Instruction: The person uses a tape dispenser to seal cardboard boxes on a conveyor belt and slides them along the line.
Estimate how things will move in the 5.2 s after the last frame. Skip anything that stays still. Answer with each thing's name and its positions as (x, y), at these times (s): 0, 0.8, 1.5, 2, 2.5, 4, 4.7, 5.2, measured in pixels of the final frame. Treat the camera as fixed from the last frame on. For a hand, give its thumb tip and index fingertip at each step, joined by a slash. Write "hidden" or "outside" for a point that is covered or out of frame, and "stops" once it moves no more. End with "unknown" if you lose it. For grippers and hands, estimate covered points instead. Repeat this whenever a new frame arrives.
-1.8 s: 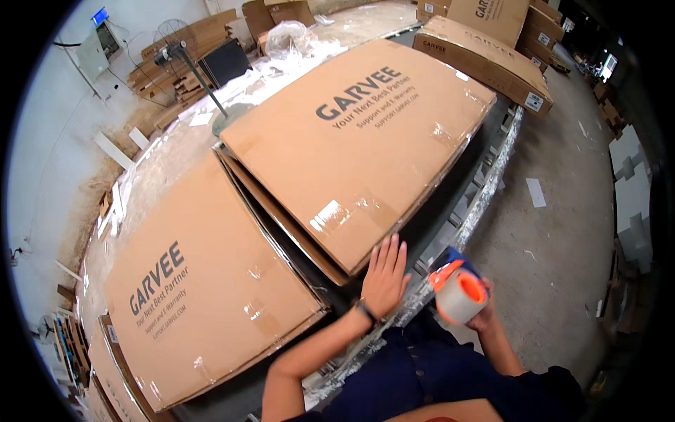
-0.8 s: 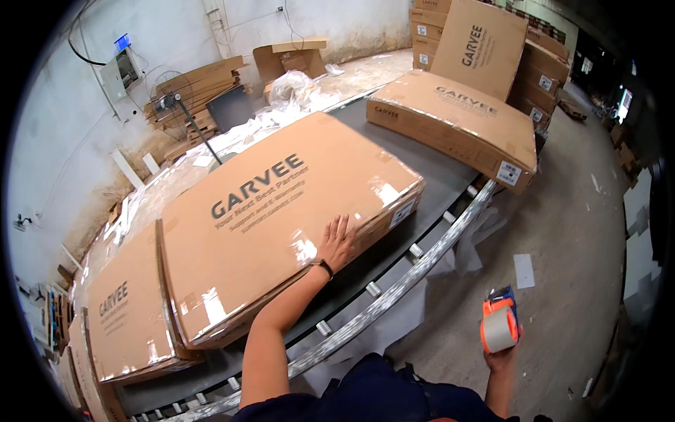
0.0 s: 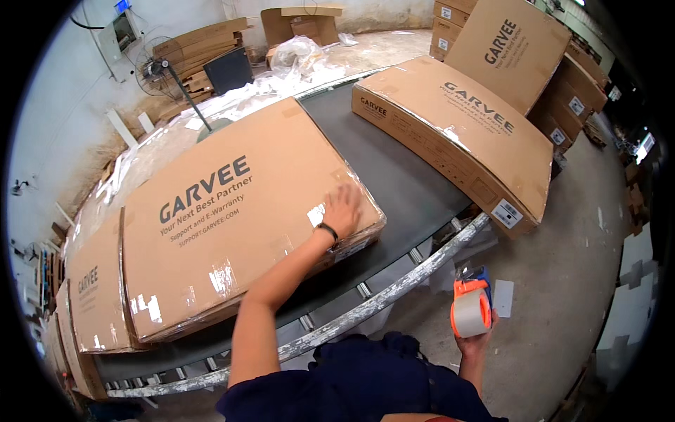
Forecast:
orange and blue tape dispenser: (470, 306) (460, 210) (438, 214) (366, 223) (382, 275) (407, 207) (407, 207) (413, 204)
large flat GARVEE cardboard box: (237, 216) (237, 216) (237, 216) (237, 216) (237, 216) (222, 231) (238, 221) (236, 217)
left hand: (359, 209)/(356, 184) (379, 219)/(369, 218) (320, 234)/(301, 216) (344, 241)/(309, 218) (346, 239)/(314, 215) (145, 321)/(144, 334) (134, 319)/(132, 326) (303, 215)/(291, 195)
right hand: (497, 308)/(474, 297) (479, 196)/(460, 202) (457, 193)/(435, 202) (355, 217)/(359, 202) (371, 281)/(381, 255) (377, 219)/(383, 206) (383, 222)/(387, 207) (412, 225)/(414, 202)

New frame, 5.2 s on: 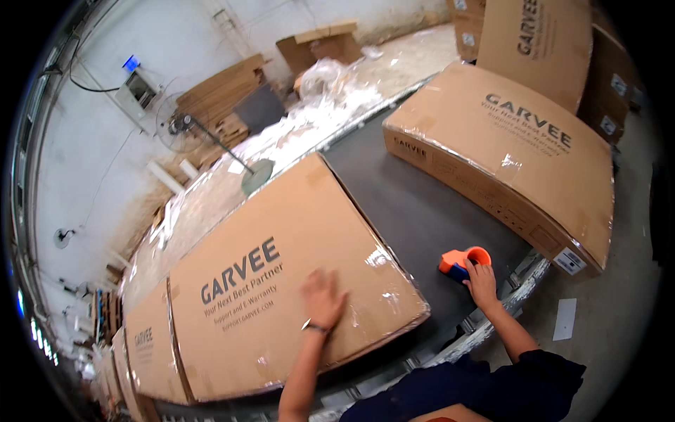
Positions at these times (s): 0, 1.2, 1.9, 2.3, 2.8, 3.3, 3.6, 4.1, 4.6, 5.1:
orange and blue tape dispenser: (465, 263) (447, 222) (505, 222) (502, 273) (502, 304) (448, 339) (500, 342) (482, 342) outside outside
large flat GARVEE cardboard box: (276, 290) (269, 302) (313, 348) (315, 362) (312, 366) (311, 372) stops
left hand: (341, 295)/(326, 274) (305, 161)/(300, 170) (438, 265)/(432, 267) (434, 389)/(394, 385) (426, 392)/(397, 391) (429, 387)/(405, 386) (427, 389)/(403, 388) (432, 397)/(402, 396) outside outside
right hand: (465, 285)/(466, 262) (461, 228)/(459, 213) (523, 201)/(501, 216) (512, 244)/(498, 271) (526, 281)/(496, 281) (442, 343)/(425, 319) (507, 347)/(491, 326) (482, 345)/(467, 327) outside outside

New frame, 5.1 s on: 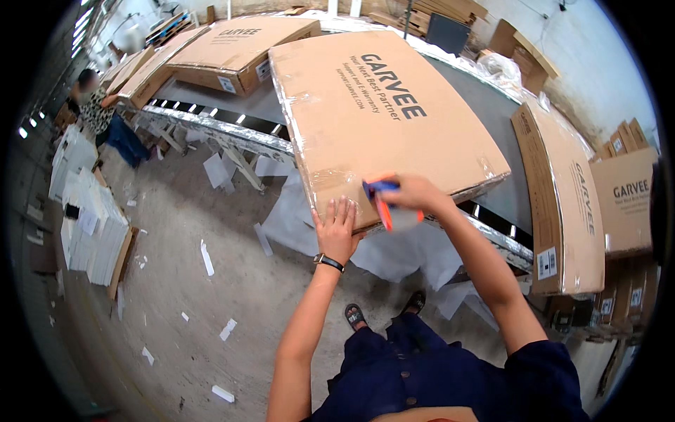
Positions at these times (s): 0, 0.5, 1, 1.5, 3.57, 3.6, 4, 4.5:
orange and blue tape dispenser: (387, 204) (395, 251) (461, 158) (455, 225) (504, 192) (504, 192) (492, 201) (455, 216)
large flat GARVEE cardboard box: (378, 121) (378, 121) (378, 121) (378, 121) (425, 111) (423, 109) (376, 137) (371, 110)
left hand: (361, 234)/(351, 204) (357, 234)/(347, 205) (420, 213)/(412, 178) (413, 209)/(404, 175) (467, 198)/(468, 163) (467, 198)/(466, 164) (270, 181)/(243, 163) (335, 162)/(341, 148)
right hand: (384, 208)/(388, 189) (369, 267)/(376, 252) (463, 176)/(466, 161) (451, 240)/(454, 217) (517, 188)/(505, 187) (517, 188)/(506, 187) (510, 199)/(497, 199) (473, 213)/(461, 216)

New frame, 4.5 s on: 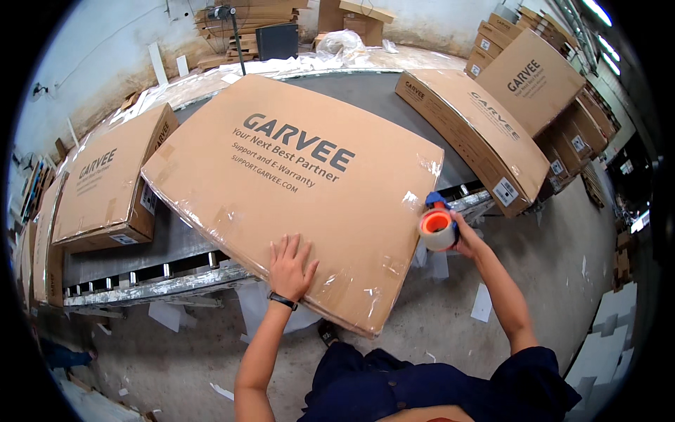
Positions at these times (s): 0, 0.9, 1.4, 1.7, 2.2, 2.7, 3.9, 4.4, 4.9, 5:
orange and blue tape dispenser: (438, 224) (314, 327) (369, 385) (421, 368) (472, 287) (483, 188) (458, 173) (426, 164) (465, 185) (466, 194)
large flat GARVEE cardboard box: (306, 185) (296, 197) (302, 185) (313, 183) (315, 182) (356, 155) (361, 141) stops
left hand: (312, 261)/(305, 242) (313, 259)/(311, 246) (392, 301)/(402, 274) (409, 237)/(413, 212) (426, 166)/(424, 149) (424, 164)/(425, 157) (413, 155)/(404, 150) stops
right hand: (453, 214)/(439, 219) (305, 340)/(313, 319) (370, 384)/(378, 375) (427, 370)/(431, 362) (486, 287)/(475, 281) (496, 184)/(483, 185) (464, 163)/(450, 173) (426, 143)/(413, 155) (467, 178)/(450, 180) (466, 188)/(449, 188)

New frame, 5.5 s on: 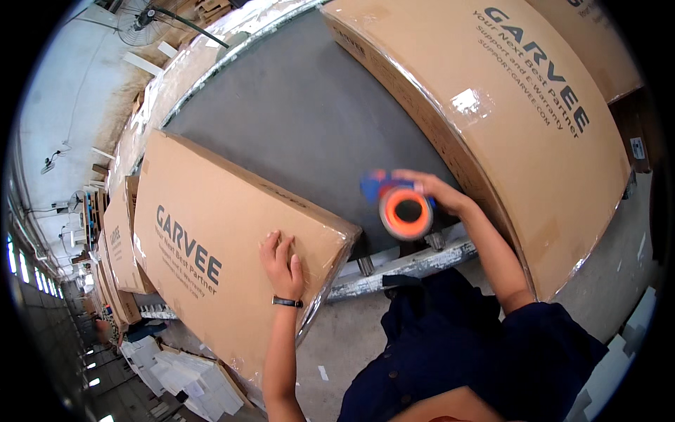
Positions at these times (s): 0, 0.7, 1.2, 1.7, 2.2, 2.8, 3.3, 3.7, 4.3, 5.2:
orange and blue tape dispenser: (400, 206) (415, 268) (370, 307) (366, 238) (341, 97) (201, 140) (244, 109) (246, 105) (242, 114) (423, 148)
large flat GARVEE cardboard box: (224, 251) (224, 251) (225, 265) (219, 266) (211, 229) (217, 173) (208, 179) (208, 174) (213, 188) (237, 198)
left hand: (295, 255)/(290, 240) (290, 250)/(288, 235) (285, 272)/(277, 254) (240, 363)/(249, 349) (260, 338)/(277, 319) (288, 241)/(311, 242) (152, 233)/(153, 239) (151, 229)/(159, 235) (175, 290)/(183, 292) (222, 325)/(219, 331)
right hand: (405, 197)/(385, 192) (412, 251)/(393, 243) (375, 313)/(360, 296) (381, 267)/(389, 234) (359, 107)/(358, 89) (204, 137)/(205, 121) (252, 103)/(249, 103) (255, 97)/(250, 98) (249, 103)/(244, 107) (437, 182)/(431, 153)

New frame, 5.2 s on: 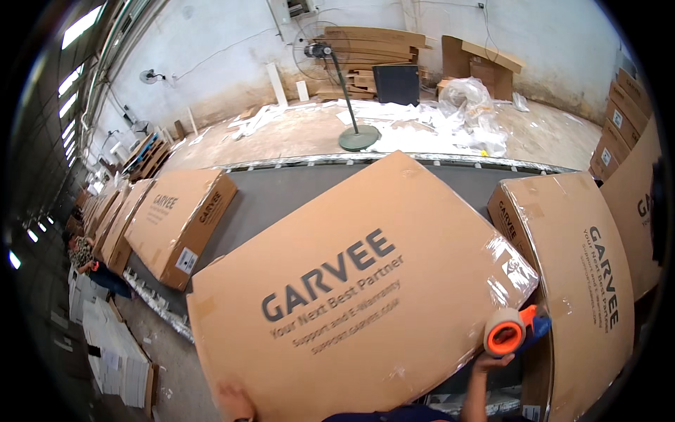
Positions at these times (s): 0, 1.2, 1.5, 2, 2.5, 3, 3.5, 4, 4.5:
orange and blue tape dispenser: (514, 329) (468, 285) (458, 392) (513, 379) (414, 397) outside outside (406, 394) (336, 419)
large flat GARVEE cardboard box: (353, 301) (332, 281) (341, 289) (339, 280) (353, 281) stops
left hand: (238, 386)/(226, 385) (321, 409)/(324, 401) outside/(272, 417) (326, 399)/(337, 385) (335, 396)/(335, 381) (327, 394)/(332, 380) (312, 388)/(328, 374) (309, 392)/(335, 376) (329, 404)/(343, 376)
right hand: (514, 357)/(515, 334) (490, 288)/(473, 280) (483, 386)/(471, 382) (529, 393)/(521, 378) (434, 398)/(424, 381) outside/(358, 410) outside (417, 395)/(412, 379) (338, 419)/(343, 402)

